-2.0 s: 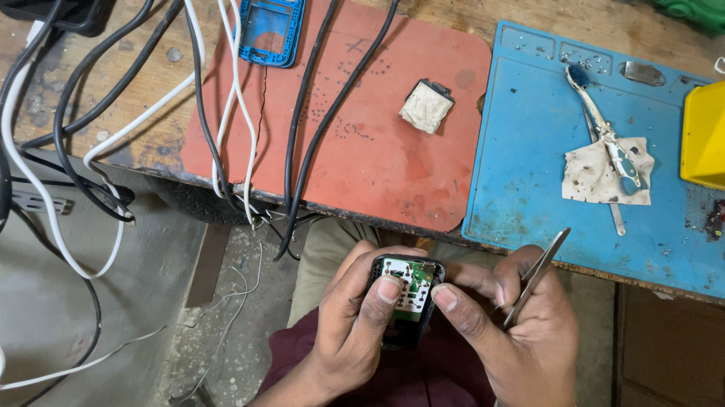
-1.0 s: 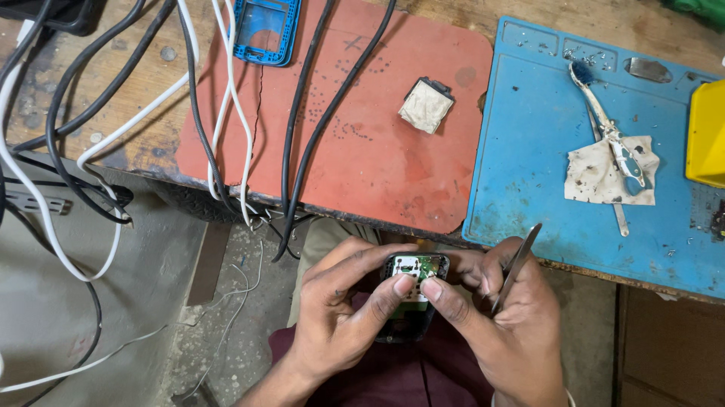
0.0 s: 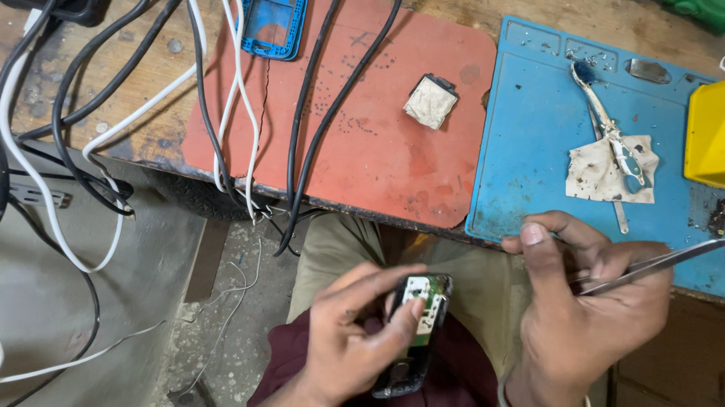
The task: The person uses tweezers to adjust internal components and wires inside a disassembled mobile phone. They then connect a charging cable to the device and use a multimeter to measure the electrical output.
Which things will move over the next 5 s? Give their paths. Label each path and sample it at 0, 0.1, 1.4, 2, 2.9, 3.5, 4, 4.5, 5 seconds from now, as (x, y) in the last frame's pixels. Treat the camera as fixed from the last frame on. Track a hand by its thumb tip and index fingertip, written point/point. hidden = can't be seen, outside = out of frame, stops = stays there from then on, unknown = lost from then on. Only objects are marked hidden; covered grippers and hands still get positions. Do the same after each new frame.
black opened phone with green circuit board: (412, 335) (399, 325) (399, 315) (418, 333) (390, 314) (398, 311) (409, 307) (431, 302) (449, 338)
curved metal tweezers: (648, 268) (643, 267) (585, 313) (611, 279) (679, 269) (610, 329) (518, 290) (594, 299) (617, 347)
left hand: (420, 307)/(419, 269) (406, 293)/(407, 260) (404, 283)/(400, 245) (419, 305)/(420, 267) (389, 283)/(387, 248) (393, 286)/(393, 250) (402, 296)/(397, 254) (406, 315)/(384, 261) (431, 336)/(442, 315)
right hand: (531, 229)/(585, 264) (541, 231)/(592, 268) (495, 263)/(549, 279) (518, 232)/(580, 255) (591, 246)/(649, 273) (507, 311)/(567, 320) (437, 309)/(487, 303) (492, 300)/(545, 317) (494, 325)/(559, 335)

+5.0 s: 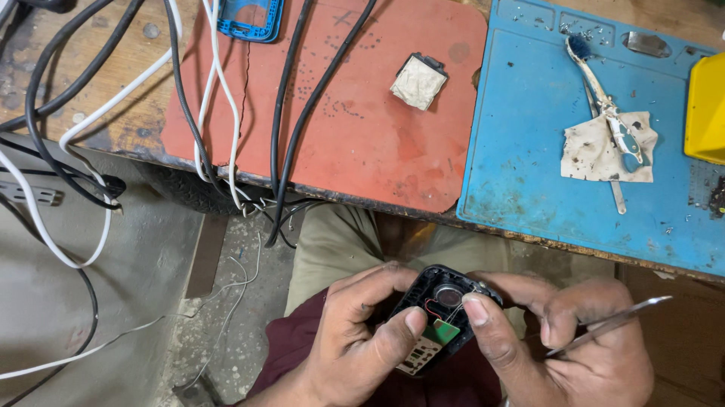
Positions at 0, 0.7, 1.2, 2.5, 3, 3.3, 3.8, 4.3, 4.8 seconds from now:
black opened phone with green circuit board: (437, 321) (408, 298) (411, 298) (408, 298) (413, 294) (414, 288) (412, 280) (409, 277) (420, 283)
curved metal tweezers: (607, 324) (552, 343) (506, 361) (483, 353) (534, 337) (512, 321) (508, 303) (541, 306) (511, 254)
left hand: (418, 319)/(431, 298) (401, 295)/(413, 258) (398, 297)/(413, 256) (393, 295)/(404, 264) (401, 291)/(414, 264) (403, 287)/(411, 259) (400, 276)/(408, 251) (398, 275)/(408, 255) (385, 283)/(401, 224)
right hand: (484, 306)/(549, 315) (577, 320)/(558, 285) (485, 377)/(514, 337) (445, 337)/(480, 327) (474, 328)/(508, 297) (454, 323)/(492, 287) (451, 303)/(483, 267) (484, 313)/(514, 283) (437, 289)/(491, 259)

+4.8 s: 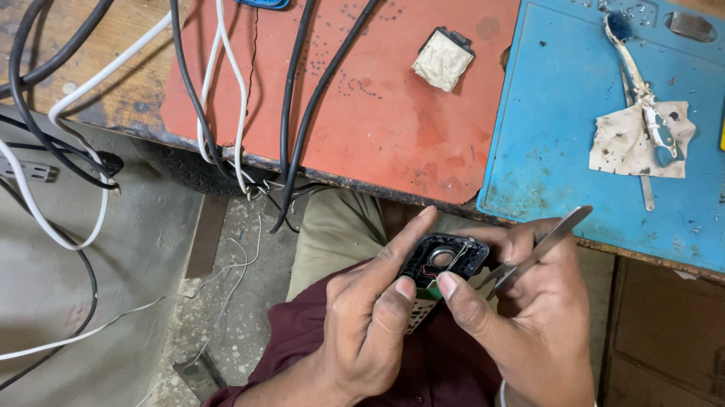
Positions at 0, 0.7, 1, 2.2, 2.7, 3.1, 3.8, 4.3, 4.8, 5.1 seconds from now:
curved metal tweezers: (536, 252) (525, 249) (542, 248) (542, 269) (544, 264) (539, 264) (566, 269) (533, 258) (595, 257) (588, 267)
left hand: (401, 280)/(419, 216) (421, 296)/(438, 235) (401, 282)/(426, 230) (419, 279)/(432, 222) (424, 279)/(433, 228) (424, 279)/(428, 241) (441, 294)/(451, 253) (439, 293)/(445, 259) (431, 287)/(445, 245) (435, 284)/(446, 251)
right hand: (453, 286)/(513, 256) (441, 288)/(499, 256) (472, 273)/(521, 248) (509, 271)/(531, 253) (512, 264)/(531, 255) (504, 266)/(525, 258) (458, 296)/(535, 261) (453, 285)/(510, 256) (499, 272)/(555, 254) (489, 276)/(548, 260)

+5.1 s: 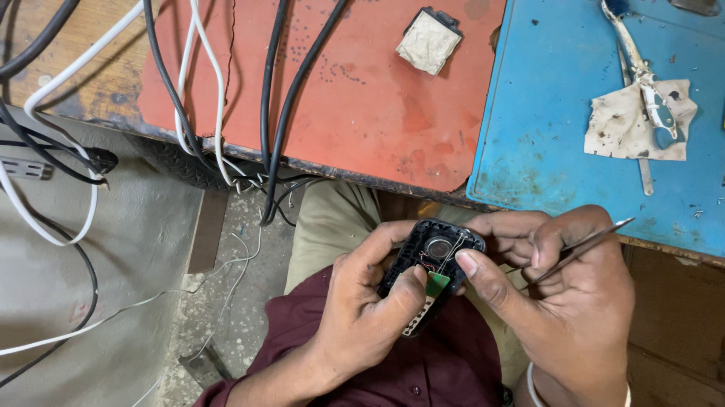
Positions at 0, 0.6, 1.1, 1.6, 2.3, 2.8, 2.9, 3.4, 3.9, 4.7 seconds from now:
black opened phone with green circuit board: (432, 277) (437, 267) (434, 275) (427, 290) (400, 259) (423, 302) (422, 306) (426, 290) (443, 263) (350, 195)
curved metal tweezers: (578, 252) (578, 293) (584, 299) (586, 320) (557, 281) (580, 295) (582, 298) (580, 298) (565, 278) (527, 115)
left hand: (422, 273)/(434, 239) (436, 288)/(431, 237) (432, 297)/(428, 251) (425, 315)/(430, 273) (370, 243)/(368, 211) (404, 310)/(422, 295) (406, 315)/(423, 297) (414, 319)/(419, 294) (423, 305)/(425, 266) (347, 245)/(343, 207)
right hand: (477, 263)/(536, 246) (470, 294)/(539, 282) (468, 299)/(542, 298) (468, 310)/(545, 311) (552, 279)/(542, 267) (460, 316)/(537, 297) (460, 321)/(539, 301) (463, 304)/(536, 307) (465, 282)/(527, 293) (526, 139)/(541, 107)

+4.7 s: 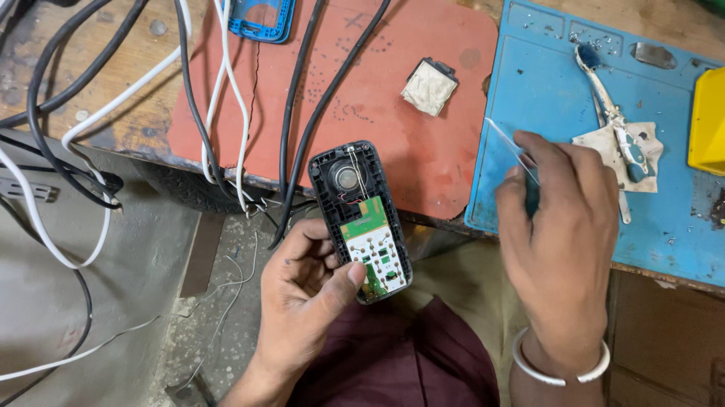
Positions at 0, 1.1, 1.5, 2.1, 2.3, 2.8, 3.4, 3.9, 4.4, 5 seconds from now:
black opened phone with green circuit board: (360, 223) (381, 240) (380, 250) (381, 257) (381, 259) (391, 254) (415, 252) (413, 257) (416, 261) (414, 276)
small square phone display with cream covering: (429, 87) (385, 223) (386, 230) (383, 241) (385, 247) (392, 253) (411, 257) (416, 262) stops
left hand: (358, 270)/(354, 234) (370, 257)/(373, 196) (354, 241)/(378, 201) (353, 245)/(372, 216) (352, 253)/(367, 219) (368, 249)/(373, 228) (400, 261)/(400, 229) (402, 258)/(403, 235) (402, 267)/(403, 226) (397, 268)/(403, 235)
right hand: (520, 175)/(531, 148) (405, 216)/(420, 183) (403, 217)/(410, 185) (402, 231)/(436, 174) (411, 238)/(424, 194) (415, 249)/(428, 211) (418, 265)/(426, 223) (428, 263)/(428, 220) (440, 268)/(439, 229) (439, 268)/(444, 235)

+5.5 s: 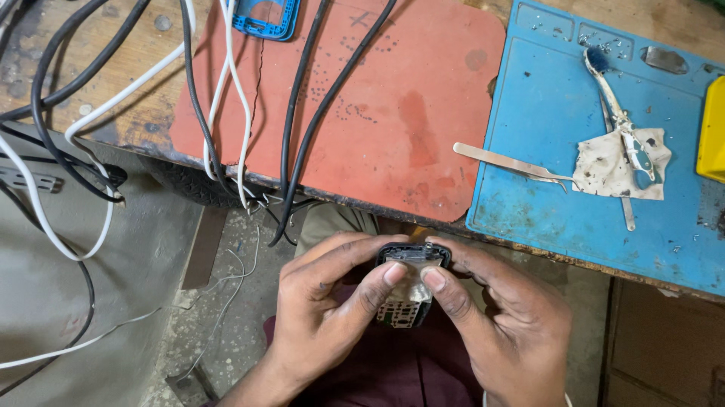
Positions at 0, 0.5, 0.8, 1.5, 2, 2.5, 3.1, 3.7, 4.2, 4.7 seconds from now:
black opened phone with green circuit board: (410, 284) (407, 277) (416, 269) (403, 283) (404, 257) (386, 128) (394, 138) (385, 151) (395, 136) (395, 136)
small square phone display with cream covering: (412, 275) (410, 264) (417, 265) (407, 248) (399, 234) (370, 96) (379, 111) (365, 121) (377, 109) (377, 109)
left hand: (396, 275)/(396, 242) (393, 276)/(389, 248) (406, 277)/(400, 243) (404, 297)/(392, 257) (392, 246)/(378, 232) (368, 108)/(316, 36) (354, 106)/(358, 74) (344, 113)/(345, 88) (325, 52)/outside (287, 2)/outside
right hand: (434, 280)/(441, 242) (429, 282)/(429, 242) (442, 280)/(442, 239) (423, 289)/(426, 254) (421, 248)/(414, 221) (513, 275)/(500, 290) (493, 263)/(484, 281) (521, 294)/(510, 314) (571, 294)/(551, 300) (504, 324)/(501, 327)

